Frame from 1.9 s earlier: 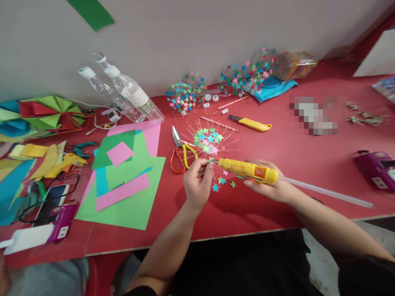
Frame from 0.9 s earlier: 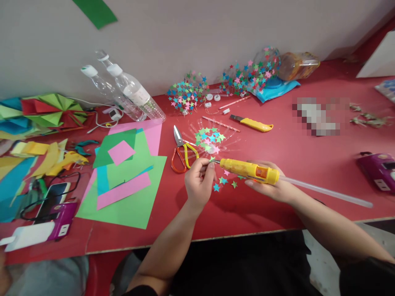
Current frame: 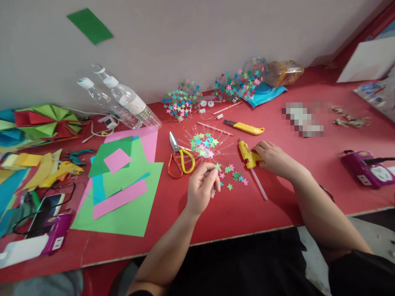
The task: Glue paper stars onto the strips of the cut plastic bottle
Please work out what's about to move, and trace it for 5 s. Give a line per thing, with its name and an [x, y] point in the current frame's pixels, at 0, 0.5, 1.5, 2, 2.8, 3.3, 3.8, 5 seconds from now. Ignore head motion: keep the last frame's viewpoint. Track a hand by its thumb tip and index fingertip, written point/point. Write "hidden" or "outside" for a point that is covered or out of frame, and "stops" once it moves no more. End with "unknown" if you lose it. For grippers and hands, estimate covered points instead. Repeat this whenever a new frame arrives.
small green paper star: [218, 167] [228, 170] hidden hidden [217, 159] [214, 157] hidden hidden
left hand: [216, 169]/[218, 175] [226, 172]/[225, 181] [224, 170]/[218, 155] [219, 169]/[218, 157] [217, 163]/[217, 161] [214, 158]/[214, 160] [210, 154]/[209, 160] [213, 152]/[212, 155]
right hand: [260, 160]/[252, 152] [234, 175]/[231, 175] [224, 152]/[225, 154] [222, 158]/[220, 159] [221, 156]/[221, 159] [219, 156]/[219, 158] [221, 157]/[220, 158] [223, 160]/[222, 163]

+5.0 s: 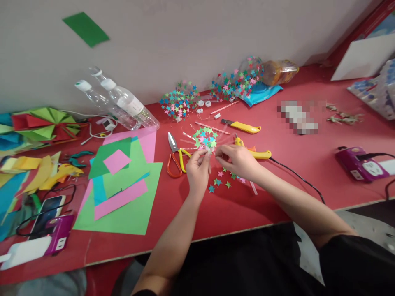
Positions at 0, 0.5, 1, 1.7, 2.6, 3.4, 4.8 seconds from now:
left hand: [210, 151]/[210, 154] [213, 156]/[214, 158] [211, 158]/[214, 155] [195, 163]/[196, 153] [211, 160]/[210, 149] [188, 156]/[188, 150] [214, 156]/[206, 146]
right hand: [221, 158]/[220, 161] [215, 155]/[215, 153] [215, 157]/[216, 158] [223, 159]/[217, 158] [220, 156]/[217, 147] [227, 155]/[218, 154] [226, 156]/[214, 150]

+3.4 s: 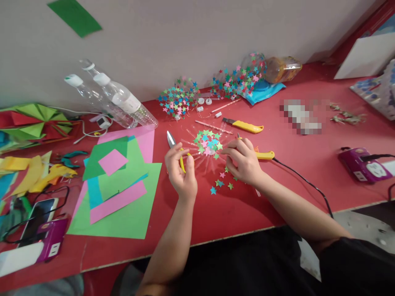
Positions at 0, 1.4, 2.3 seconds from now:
left hand: [190, 157]/[190, 151] [216, 156]/[207, 146] [210, 161]/[200, 154]

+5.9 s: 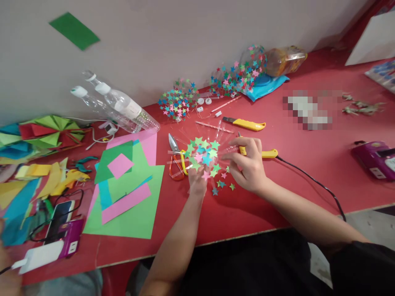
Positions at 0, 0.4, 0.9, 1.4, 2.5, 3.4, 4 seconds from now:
cut plastic bottle with star-covered strips: [203, 157] [204, 156] [195, 147] [193, 148] [211, 160] [202, 154] [195, 144]
left hand: [201, 158]/[201, 154] [204, 160]/[201, 157] [206, 158]/[194, 153] [207, 157]/[198, 152] [216, 168]/[208, 155] [218, 165]/[214, 158] [210, 157]/[208, 150]
right hand: [234, 160]/[223, 161] [238, 152]/[229, 151] [224, 155]/[226, 135] [235, 144]/[231, 137] [220, 163]/[218, 153] [214, 166]/[219, 157] [217, 162]/[220, 154]

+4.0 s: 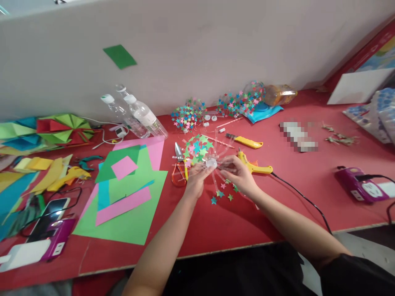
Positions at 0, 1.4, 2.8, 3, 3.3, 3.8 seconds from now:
cut plastic bottle with star-covered strips: [202, 154] [196, 153] [194, 159] stops
left hand: [214, 166]/[213, 161] [205, 166]/[200, 163] unknown
right hand: [221, 171]/[223, 164] [209, 165]/[206, 164] [211, 167]/[211, 170] [209, 166]/[212, 170] [210, 166]/[212, 170] [216, 159]/[216, 163]

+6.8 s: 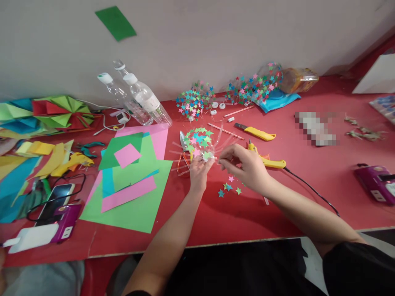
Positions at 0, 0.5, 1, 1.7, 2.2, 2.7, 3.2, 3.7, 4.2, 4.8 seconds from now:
left hand: [213, 158]/[208, 154] [215, 159]/[206, 152] [217, 162]/[207, 155] [216, 161]/[203, 152] [216, 161]/[202, 152] [214, 158]/[209, 153] [214, 159]/[209, 155] [217, 161]/[214, 156] [220, 164]/[215, 159] [216, 161]/[211, 155]
right hand: [223, 161]/[221, 159] [228, 157]/[220, 160] [229, 159]/[222, 162] [226, 162]/[220, 164] [226, 162]/[219, 161] [232, 158]/[228, 155] [224, 162]/[221, 163] [223, 160]/[217, 165] [223, 161]/[217, 167] [222, 163]/[219, 159]

